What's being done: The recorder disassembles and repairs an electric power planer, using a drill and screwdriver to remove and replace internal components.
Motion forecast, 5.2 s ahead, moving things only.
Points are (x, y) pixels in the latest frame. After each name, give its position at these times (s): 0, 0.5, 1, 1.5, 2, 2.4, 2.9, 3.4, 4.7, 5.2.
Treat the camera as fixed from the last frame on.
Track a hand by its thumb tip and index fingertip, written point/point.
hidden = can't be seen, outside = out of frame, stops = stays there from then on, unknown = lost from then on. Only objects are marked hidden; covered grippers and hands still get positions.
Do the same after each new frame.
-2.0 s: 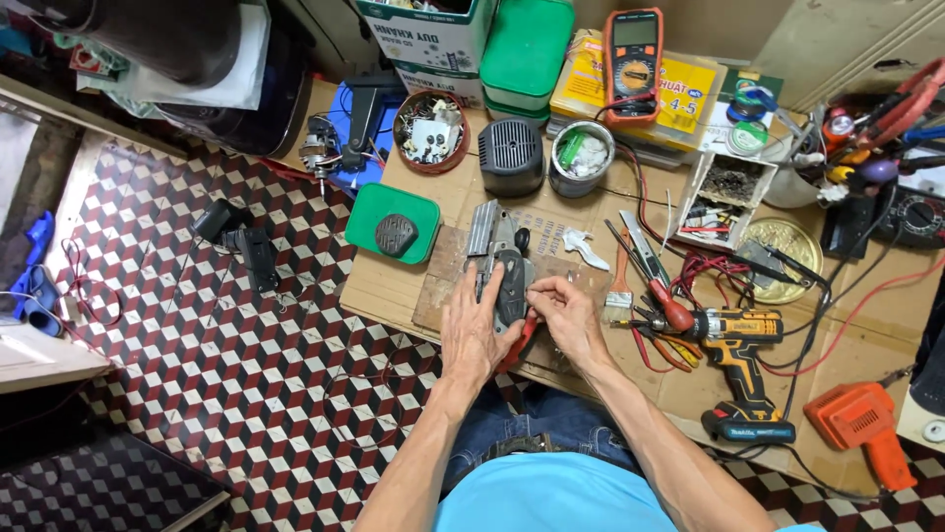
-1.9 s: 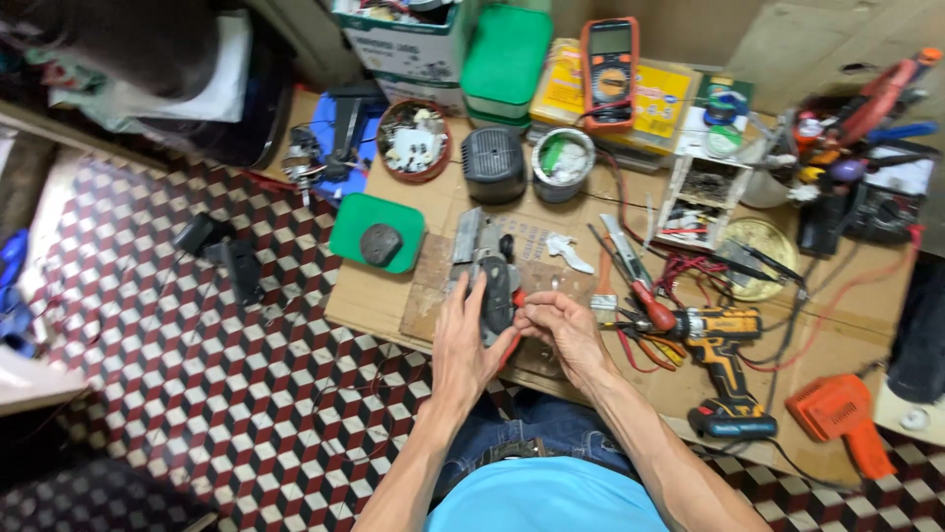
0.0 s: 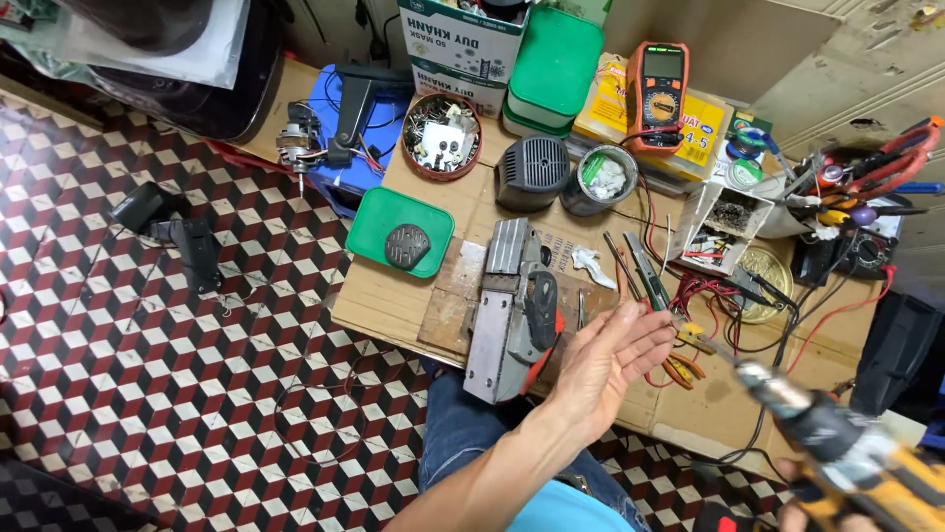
grey electric planer with red handle: (511, 313) (511, 313) (511, 313) (511, 313) (511, 313) (511, 313) (536, 309) stops
yellow and black cordless drill: hidden hidden (802, 434) (782, 383) (759, 376) (764, 368) (767, 360) (755, 344) (742, 332) (754, 320)
left hand: (630, 308)/(645, 313) (614, 325)/(626, 329) (605, 335)/(608, 333) (581, 340)/(568, 321) (573, 340)/(565, 324) (570, 341)/(566, 328) (563, 349)/(522, 331) (564, 346)/(522, 332) (565, 343)/(527, 333) (568, 356)/(546, 266)

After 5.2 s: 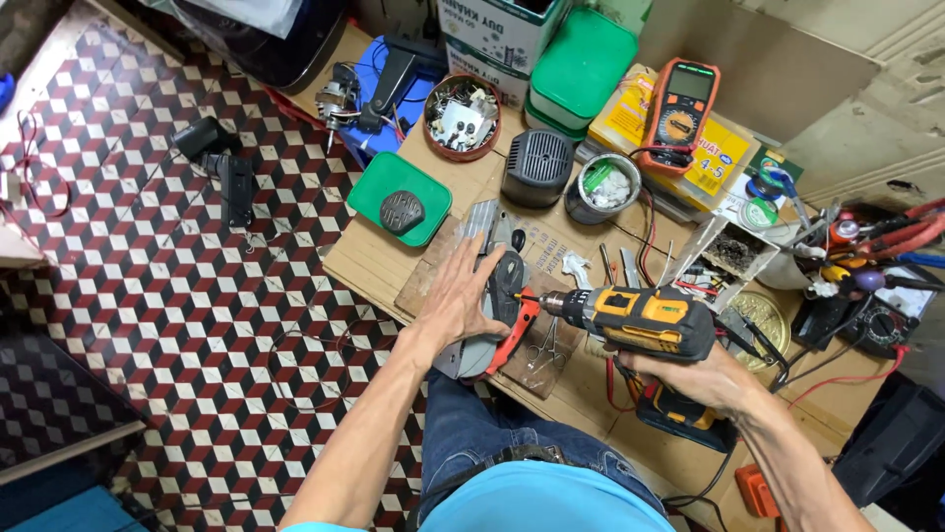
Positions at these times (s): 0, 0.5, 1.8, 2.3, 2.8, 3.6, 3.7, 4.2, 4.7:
yellow and black cordless drill: (650, 321) (660, 310) (667, 314) (651, 312) (650, 308) (656, 316) (650, 327) (742, 387) (767, 436)
left hand: (505, 336)/(502, 244) (513, 338)/(499, 246) (512, 308)/(490, 275) (514, 307)/(490, 274) (513, 307)/(489, 273) (512, 307)/(490, 273) (514, 308)/(491, 273) (514, 312)/(496, 275) (505, 309)/(485, 274)
right hand: (625, 361)/(618, 338) (634, 359)/(629, 352) (622, 361)/(618, 347) (624, 360)/(624, 311) (626, 359)/(623, 309) (663, 344)/(619, 276) (665, 357)/(617, 289) (705, 417)/(711, 348) (724, 442)/(719, 419)

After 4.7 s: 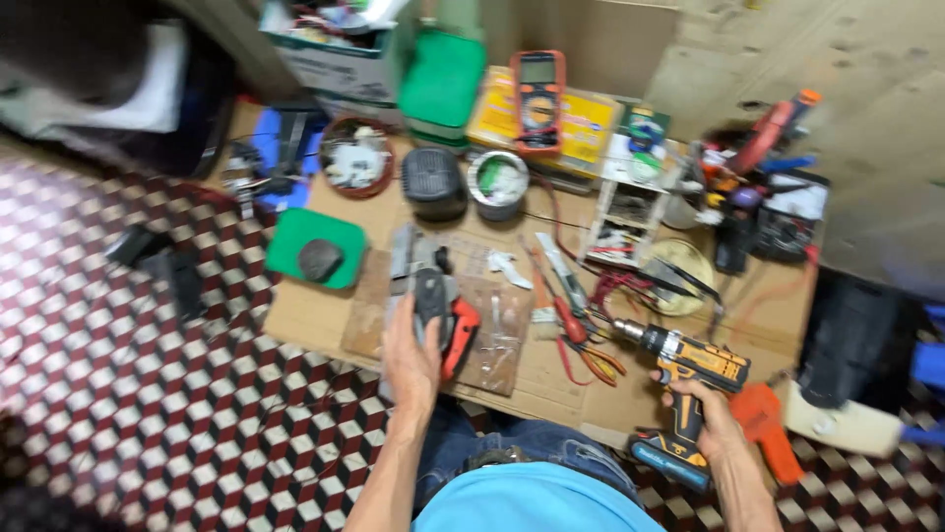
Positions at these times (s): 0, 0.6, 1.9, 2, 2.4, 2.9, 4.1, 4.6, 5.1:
grey electric planer with red handle: (425, 304) (423, 311) (421, 295) (417, 297) (417, 310) (406, 322) (465, 313) (467, 312) (459, 317)
yellow and black cordless drill: (697, 366) (653, 345) (658, 339) stops
round black vented motor cap: (319, 259) (319, 259) (319, 259) (319, 259) (319, 259) (319, 259) (319, 259) (326, 246) (397, 334)
left hand: (431, 322)/(403, 295) (385, 360)/(399, 364) (409, 336)/(428, 338) (412, 340)/(427, 342) (415, 363)/(374, 352) (438, 371)/(386, 352) (338, 291)/(305, 273) (337, 267)/(309, 227) (396, 363)/(385, 299)
right hand: (674, 384)/(666, 364) (642, 362)/(658, 360) (461, 249)/(459, 259) (451, 255)/(450, 262) (471, 287)/(456, 306) (452, 320)/(465, 320) (508, 335)/(528, 291) (514, 330)/(534, 310) (500, 394)/(510, 380)

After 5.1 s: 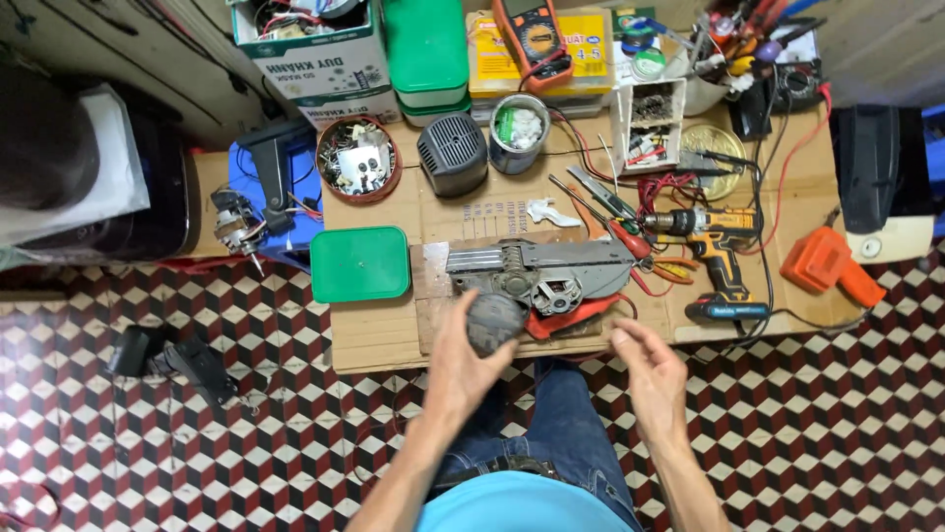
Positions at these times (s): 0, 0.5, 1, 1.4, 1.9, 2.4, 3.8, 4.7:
round black vented motor cap: (495, 321) (540, 358) (538, 362) (553, 381) (558, 340) (559, 341) (565, 324) (558, 296)
left hand: (509, 348)/(469, 292) (564, 388)/(529, 322) (541, 383)/(519, 335) (541, 382)/(538, 362) (541, 354)/(539, 349) (542, 350)/(536, 341) (550, 338)/(541, 318) (547, 314)/(537, 290)
right hand: (618, 335)/(616, 321) (570, 361)/(567, 340) (570, 362)/(560, 344) (575, 358)/(561, 341) (582, 352)/(582, 326) (583, 349)/(579, 322) (581, 335)/(584, 310) (569, 309)/(583, 281)

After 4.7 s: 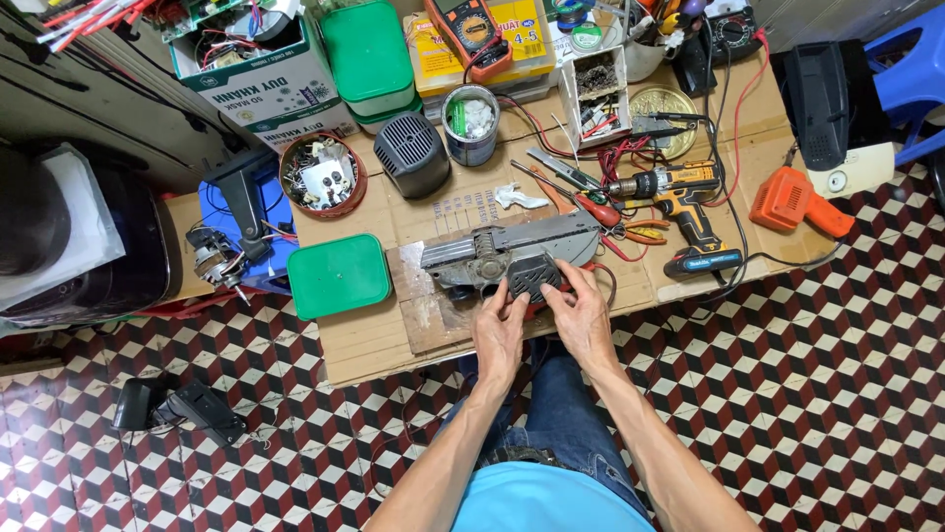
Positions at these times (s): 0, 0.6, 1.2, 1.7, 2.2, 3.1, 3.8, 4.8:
left hand: (525, 297)/(514, 276) (522, 299)/(505, 274) (526, 298)/(509, 264) (526, 294)/(513, 259) (531, 297)/(523, 248) (517, 289)/(513, 273) (507, 298)/(513, 289) (541, 286)/(530, 253)
right hand: (545, 288)/(555, 260) (540, 292)/(555, 262) (530, 308)/(566, 256) (531, 307)/(566, 256) (525, 308)/(570, 255) (525, 303)/(569, 248) (518, 293)/(562, 247) (647, 303)/(686, 272)

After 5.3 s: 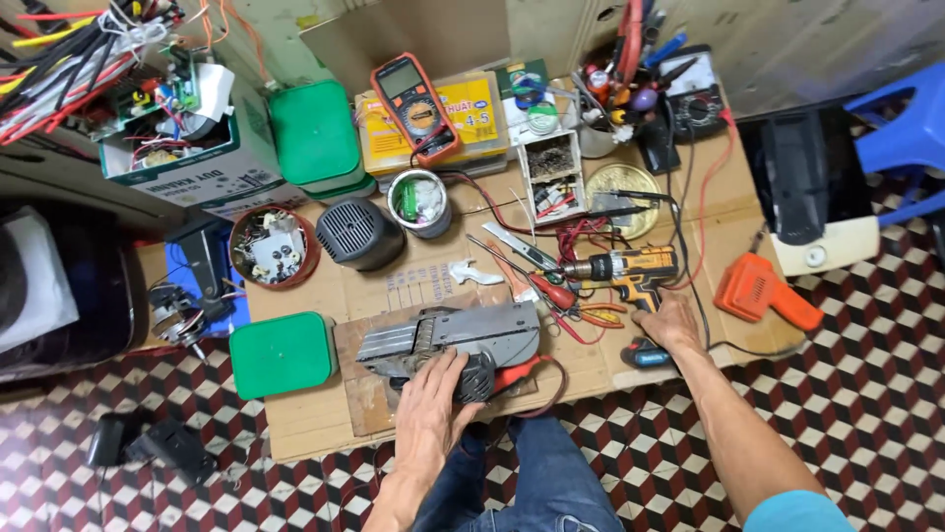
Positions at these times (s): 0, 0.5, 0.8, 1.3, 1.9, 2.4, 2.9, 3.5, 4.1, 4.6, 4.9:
yellow and black cordless drill: (639, 270) (705, 293) (779, 515) outside outside outside (524, 523) outside (538, 525) (546, 513) (542, 510)
left hand: (477, 407)/(459, 353) (479, 403)/(461, 353) (470, 396)/(456, 344) stops
right hand: (634, 310)/(655, 289) (671, 335)/(689, 319) (712, 501)/(719, 447) outside/(548, 528) outside/(525, 509) outside/(521, 512) outside/(520, 509) (501, 524)/(504, 499) (511, 518)/(514, 507) (521, 518)/(526, 498) (520, 517)/(526, 496)

